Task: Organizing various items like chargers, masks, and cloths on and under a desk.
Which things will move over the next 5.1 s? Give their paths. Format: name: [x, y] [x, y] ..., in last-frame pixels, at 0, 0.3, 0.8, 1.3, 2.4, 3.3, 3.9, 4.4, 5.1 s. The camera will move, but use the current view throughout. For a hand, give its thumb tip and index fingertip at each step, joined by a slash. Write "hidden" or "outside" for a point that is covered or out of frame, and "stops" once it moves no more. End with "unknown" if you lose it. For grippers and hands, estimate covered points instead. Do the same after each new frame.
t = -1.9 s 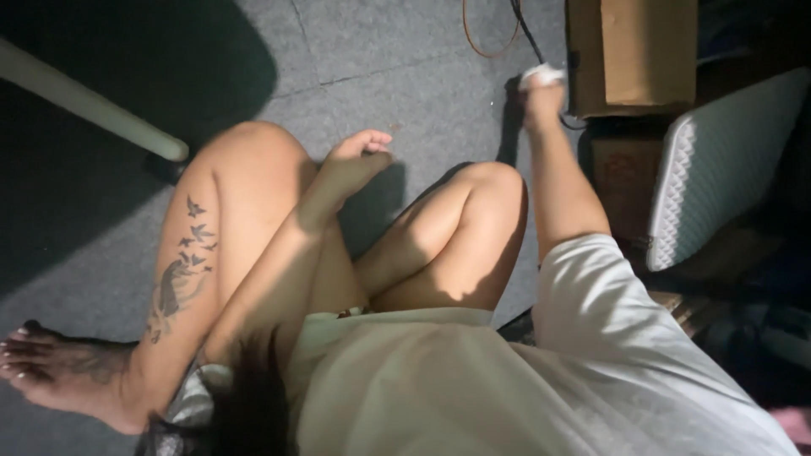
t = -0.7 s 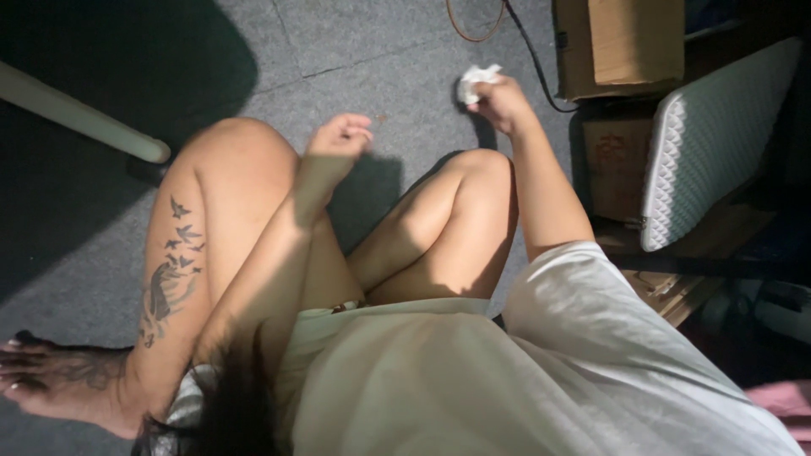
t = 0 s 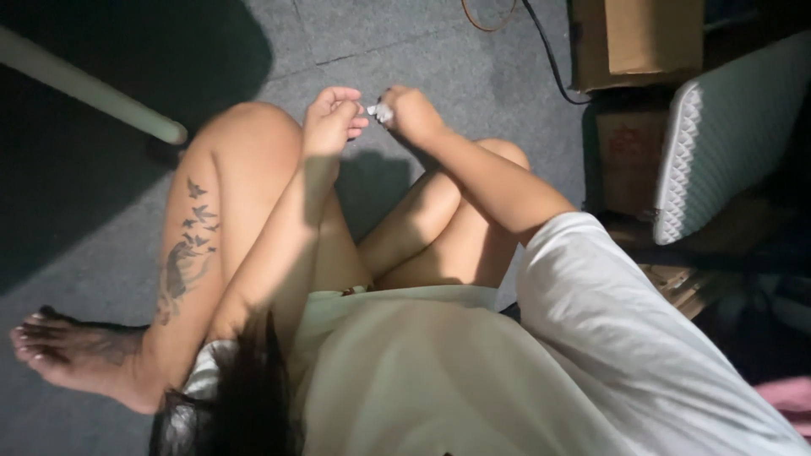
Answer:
crumpled white tissue: [379, 113] [406, 94] [391, 126] [392, 73] [443, 69] [372, 99] [432, 69] [457, 48] [379, 94]
left hand: [352, 102]/[357, 94] [380, 111]/[384, 95] [388, 116]/[386, 110] [357, 93]/[350, 69] [346, 75]/[346, 61] [342, 53]/[349, 50] [344, 43]/[355, 40] stops
right hand: [388, 111]/[387, 107] [413, 95]/[408, 77] [393, 133]/[390, 109] [404, 73]/[403, 66] [442, 67]/[450, 58] [373, 105]/[375, 104] [442, 73]/[437, 70] [455, 49]/[452, 45] [378, 102]/[383, 90]

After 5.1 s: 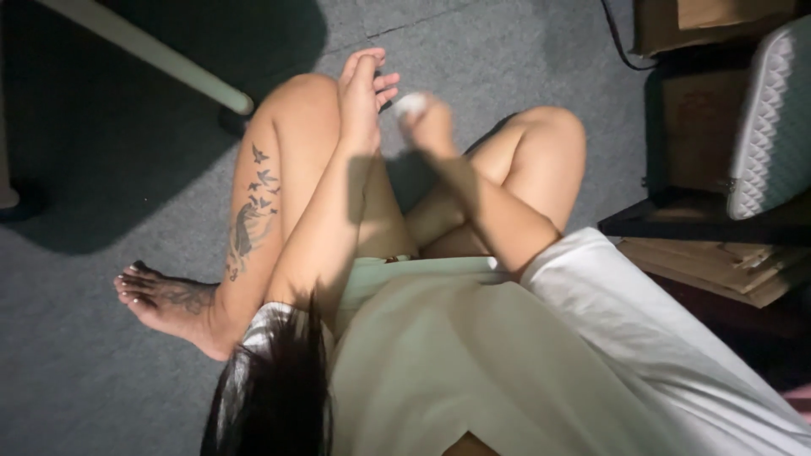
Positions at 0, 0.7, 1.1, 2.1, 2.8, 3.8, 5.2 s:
crumpled white tissue: [409, 105] [462, 74] [470, 77] [471, 100] [498, 121] [602, 29] outside
left hand: [371, 58]/[382, 50] [376, 67]/[387, 61] [396, 77]/[404, 72] [439, 94]/[458, 89] [482, 121]/[485, 115] [492, 135]/[487, 93] [508, 121]/[497, 75]
right hand: [409, 113]/[413, 101] [460, 79]/[460, 76] [472, 80]/[471, 73] [481, 97]/[463, 94] [494, 129]/[502, 108] [608, 24]/[607, 19] outside

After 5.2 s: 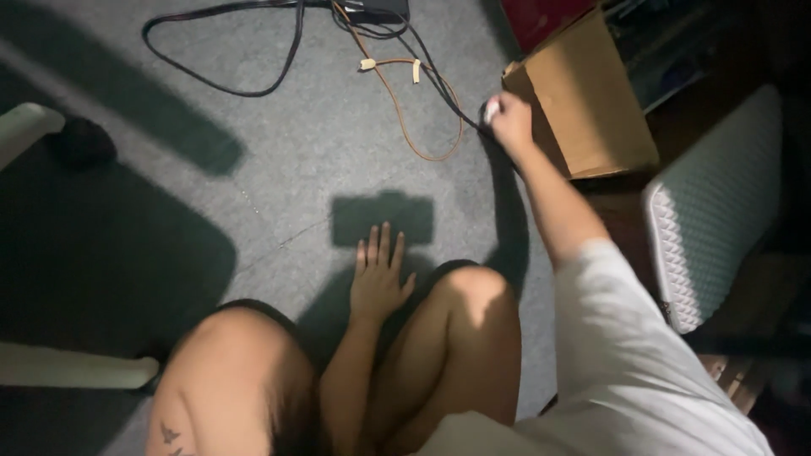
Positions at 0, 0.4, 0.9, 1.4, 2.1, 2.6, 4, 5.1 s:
crumpled white tissue: [490, 110] [457, 260] [399, 279] [417, 226] [454, 67] [416, 44] [476, 34] [449, 68]
left hand: [414, 276]/[398, 233] [412, 286]/[396, 242] [406, 291]/[403, 274] [396, 244]/[390, 229] [364, 233]/[329, 199] [371, 235]/[338, 205] [365, 230]/[333, 200] [364, 233]/[331, 201]
right hand: [496, 112]/[492, 105] [465, 258]/[463, 247] [410, 277]/[407, 267] [427, 234]/[432, 219] [465, 67]/[459, 53] [416, 50]/[427, 46] [467, 49]/[467, 43] [442, 77]/[452, 67]

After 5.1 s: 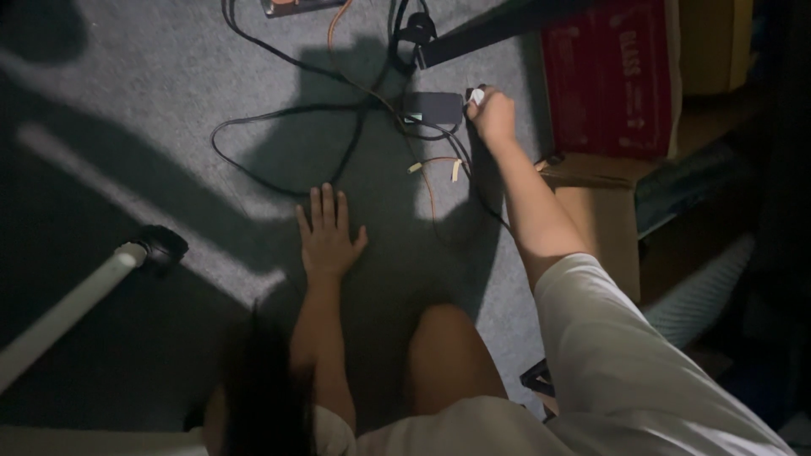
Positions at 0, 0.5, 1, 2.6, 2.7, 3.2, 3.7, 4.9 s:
crumpled white tissue: [476, 96] [516, 202] [545, 425] outside outside hidden hidden hidden
left hand: [361, 227]/[338, 190] [359, 226]/[335, 185] [306, 443]/[272, 403] unknown
right hand: [468, 102]/[480, 96] [514, 187]/[508, 190] [561, 437]/[542, 407] outside outside unknown

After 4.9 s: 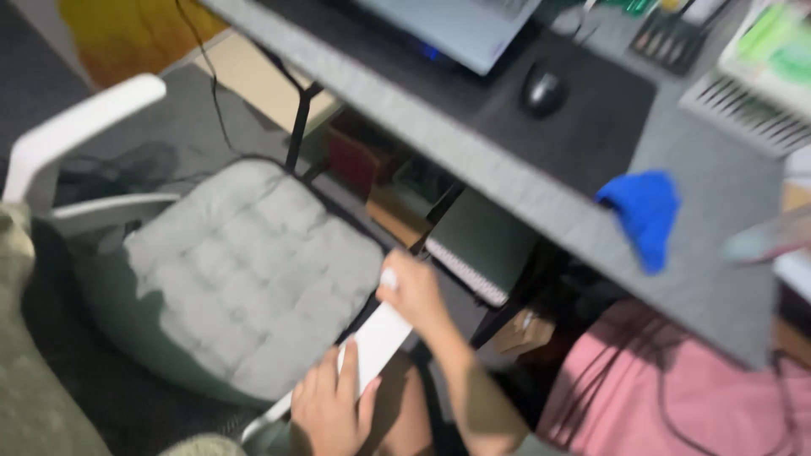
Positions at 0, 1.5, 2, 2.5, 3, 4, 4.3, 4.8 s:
crumpled white tissue: [389, 279] hidden hidden outside outside hidden hidden hidden
office chair with grey cushion and white armrests: [253, 279] outside stops

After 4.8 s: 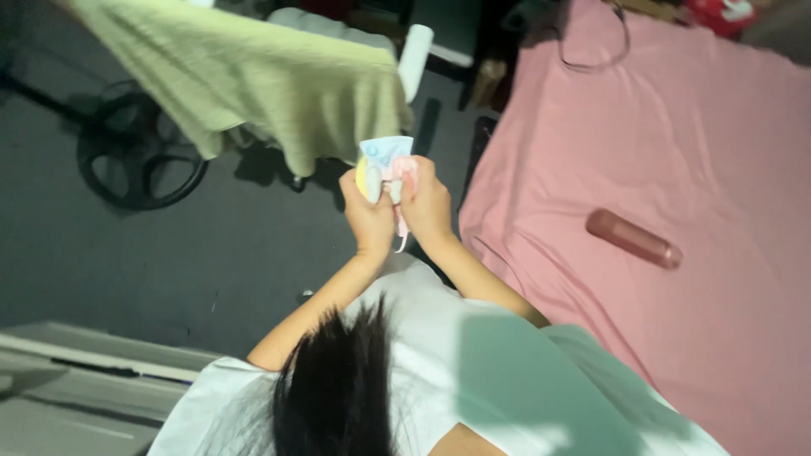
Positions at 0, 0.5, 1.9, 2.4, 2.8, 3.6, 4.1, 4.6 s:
bunch of pastel face masks: [385, 172] [201, 168] outside outside outside outside outside outside
left hand: [386, 186]/[364, 170] [223, 179]/[188, 172] outside outside outside outside outside outside
right hand: [406, 176]/[414, 157] [206, 185]/[214, 137] outside outside outside outside outside outside

